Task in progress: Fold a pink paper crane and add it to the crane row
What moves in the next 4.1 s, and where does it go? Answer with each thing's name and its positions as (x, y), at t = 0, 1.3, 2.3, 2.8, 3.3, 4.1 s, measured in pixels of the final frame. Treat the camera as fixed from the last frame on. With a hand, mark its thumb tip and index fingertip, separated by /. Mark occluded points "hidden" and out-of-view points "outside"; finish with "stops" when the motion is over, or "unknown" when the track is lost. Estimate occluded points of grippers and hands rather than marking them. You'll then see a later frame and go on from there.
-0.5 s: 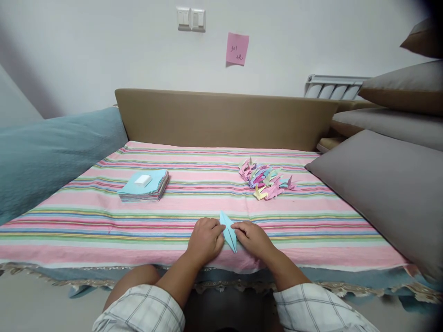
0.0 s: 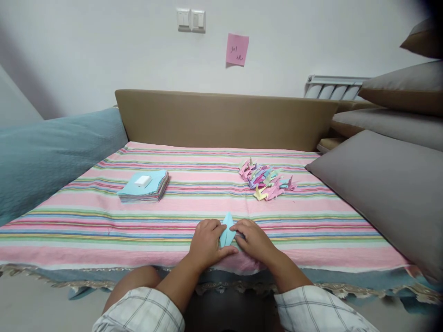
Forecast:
left hand: (237, 252)/(229, 228) (224, 239)/(221, 241) (219, 235)/(221, 234) (219, 235)/(227, 236) (219, 234)/(227, 236) (212, 240)/(225, 240)

